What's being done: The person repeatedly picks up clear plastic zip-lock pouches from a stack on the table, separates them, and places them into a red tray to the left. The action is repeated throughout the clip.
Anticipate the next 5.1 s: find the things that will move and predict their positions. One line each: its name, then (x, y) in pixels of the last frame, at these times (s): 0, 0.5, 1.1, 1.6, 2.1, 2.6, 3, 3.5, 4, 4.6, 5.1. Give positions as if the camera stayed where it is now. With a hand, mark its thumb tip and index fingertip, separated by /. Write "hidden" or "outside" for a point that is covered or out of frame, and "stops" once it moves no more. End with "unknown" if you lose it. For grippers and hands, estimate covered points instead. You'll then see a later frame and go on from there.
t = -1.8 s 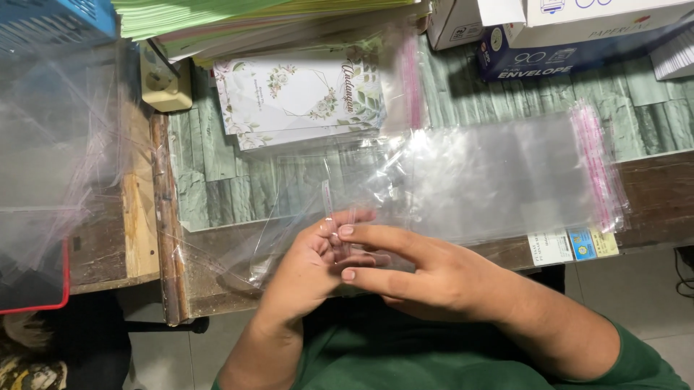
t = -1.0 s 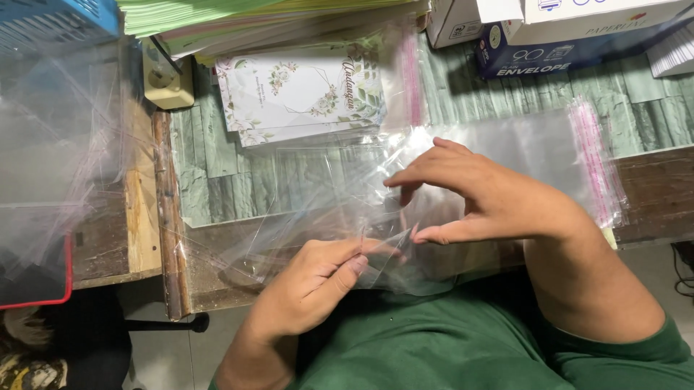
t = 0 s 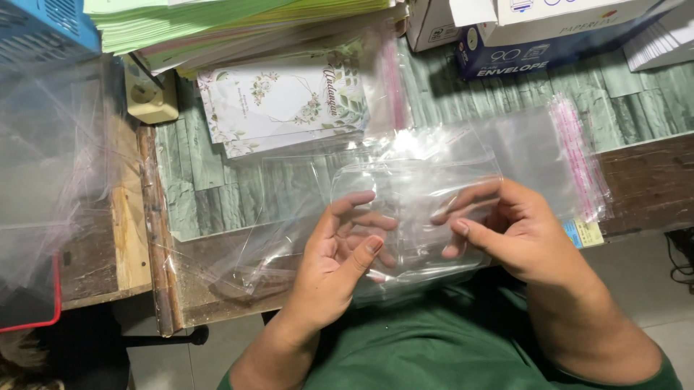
bunch of clear plastic pouches: (412, 217) (289, 217) (300, 232) (309, 235) (318, 251) (328, 249) (253, 263) (242, 258) (292, 248) (310, 243) (221, 254)
clear plastic pouch: hidden hidden (412, 181) (439, 179) (330, 234) hidden hidden hidden hidden hidden hidden
clear plastic pouch: hidden hidden hidden hidden hidden hidden (359, 194) (340, 206) (369, 197) hidden hidden
left hand: (375, 241)/(370, 198) (251, 226)/(220, 187) (271, 230)/(251, 191) (287, 228)/(287, 190) (282, 222)/(310, 200) (268, 230)/(307, 210) (193, 266)/(223, 232) (175, 266)/(203, 233) (253, 240)/(281, 214) (248, 231)/(282, 203) (163, 261)/(169, 223)
right hand: (458, 224)/(454, 208) (426, 189)/(457, 155) (424, 155)/(430, 141) (500, 119)/(493, 109) (353, 283)/(375, 290) (398, 261)/(401, 268) (380, 195)/(381, 176) (384, 170)/(394, 169) (395, 297)/(394, 295) (399, 286)/(410, 290) (374, 260)/(367, 248)

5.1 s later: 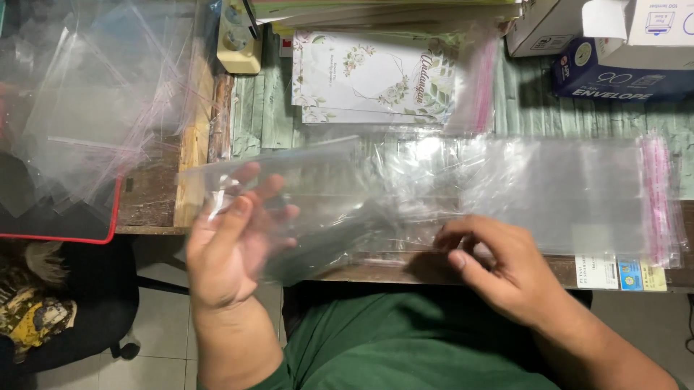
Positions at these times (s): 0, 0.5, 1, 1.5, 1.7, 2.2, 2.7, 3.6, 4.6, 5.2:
bunch of clear plastic pouches: (298, 211) (258, 211) (267, 211) (287, 210) (295, 206) (310, 206) (351, 212) (372, 223) (257, 213) (268, 211)
clear plastic pouch: (423, 200) (413, 194) (471, 196) (502, 212) (486, 215) (490, 222) (517, 179) (394, 217) hidden hidden
left hand: (246, 205)/(257, 169) (213, 208)/(221, 175) (226, 206)/(238, 174) (248, 202)/(261, 170) (254, 199)/(267, 167) (275, 199)/(291, 168) (306, 187)/(324, 159) (324, 186)/(350, 157) (213, 212)/(223, 174) (228, 206)/(239, 171)
right hand: (452, 252)/(440, 239) (465, 176)/(477, 175) (594, 192)/(603, 179) outside/(635, 196) (570, 226)/(568, 202) (541, 246)/(532, 239) (622, 195)/(640, 157) (431, 237)/(472, 140) (434, 203)/(458, 165) (445, 225)/(437, 210)

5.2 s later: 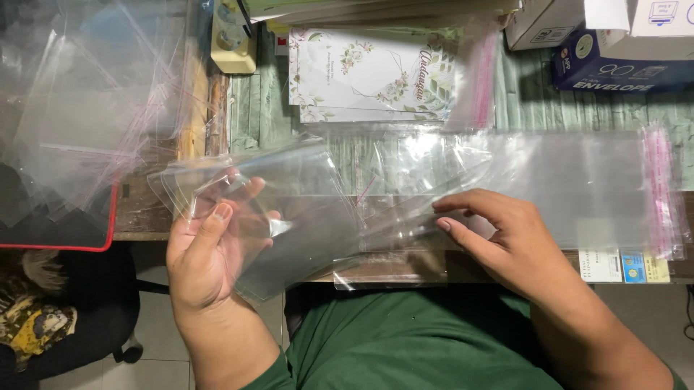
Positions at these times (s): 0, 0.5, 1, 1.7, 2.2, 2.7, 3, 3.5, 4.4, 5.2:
bunch of clear plastic pouches: (266, 214) (273, 209) (354, 215) (359, 225) (348, 224) (191, 226) (196, 222) (165, 221) (358, 223) (175, 219)
clear plastic pouch: (423, 195) (488, 230) (551, 270) (369, 208) (356, 202) hidden hidden hidden hidden hidden
clear plastic pouch: hidden hidden hidden hidden hidden (383, 193) (360, 211) (387, 201) (356, 183) hidden
left hand: (225, 211)/(234, 174) (230, 209)/(240, 173) (319, 201)/(334, 172) (294, 200)/(343, 175) (307, 214)/(318, 176) (144, 240)/(141, 195) (153, 229)/(156, 186) (132, 230)/(128, 189) (304, 216)/(339, 186) (129, 235)/(134, 191)
right hand: (445, 223)/(437, 208) (503, 205)/(504, 157) (598, 287)/(642, 173) (413, 209)/(410, 125) (396, 206)/(395, 130) (375, 212)/(353, 182) (366, 211)/(351, 200) (447, 177)/(438, 171) (361, 107)/(353, 99) (356, 221)/(328, 186)

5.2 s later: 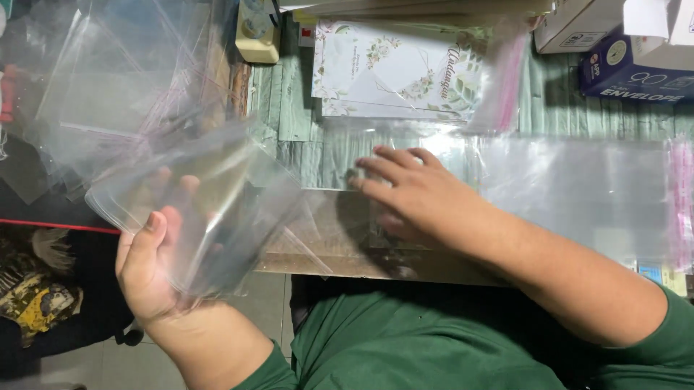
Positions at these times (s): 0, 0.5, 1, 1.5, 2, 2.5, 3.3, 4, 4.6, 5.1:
bunch of clear plastic pouches: (201, 206) (212, 205) (254, 192) (323, 218) (319, 211) (317, 218) (222, 207) (218, 207) (273, 204) (289, 181)
clear plastic pouch: (401, 195) (361, 224) (412, 231) (334, 212) (346, 226) (327, 207) hidden hidden hidden hidden
clear plastic pouch: hidden hidden hidden hidden hidden hidden (406, 195) (370, 208) (349, 163) (304, 165)
left hand: (157, 219)/(162, 176) (167, 211)/(173, 169) (227, 200)/(239, 157) (260, 197)/(323, 169) (305, 223)/(315, 173) (270, 223)/(288, 176) (188, 202)/(146, 167) (192, 204)/(152, 166) (261, 209)/(240, 169) (271, 223)/(277, 166)
right hand: (379, 218)/(353, 181) (396, 234)/(368, 217) (429, 221)/(414, 215) (384, 178)/(393, 101) (373, 174)/(384, 95) (372, 168)/(371, 178) (376, 169)/(365, 136) (393, 203)/(390, 187) (364, 190)/(364, 185) (307, 242)/(287, 198)

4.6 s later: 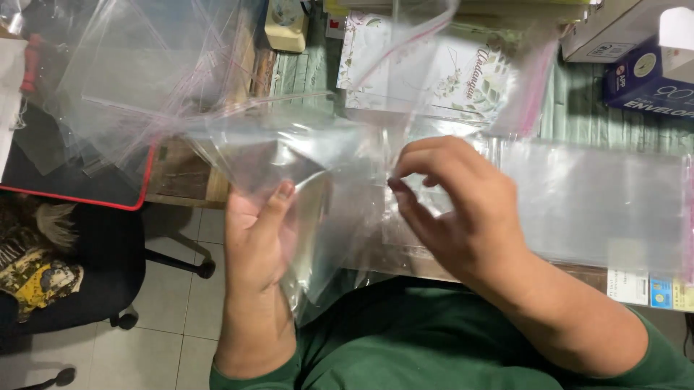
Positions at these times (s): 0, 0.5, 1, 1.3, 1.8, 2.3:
bunch of clear plastic pouches: (298, 190) (322, 166) (236, 174) (241, 181) (322, 182) (439, 224)
clear plastic pouch: (385, 152) (339, 151) hidden hidden hidden hidden
clear plastic pouch: hidden (439, 184) (439, 184) (421, 189) (445, 256) (513, 213)
left hand: (287, 194)/(267, 153) (303, 206)/(308, 151) (225, 183)/(202, 149) (225, 181)/(199, 146) (305, 181)/(298, 137) (405, 206)/(426, 158)
right hand: (396, 180)/(399, 174) (336, 228)/(319, 183) (408, 210)/(384, 182) (407, 179)/(412, 176) (506, 226)/(492, 215) (508, 145)/(484, 126)

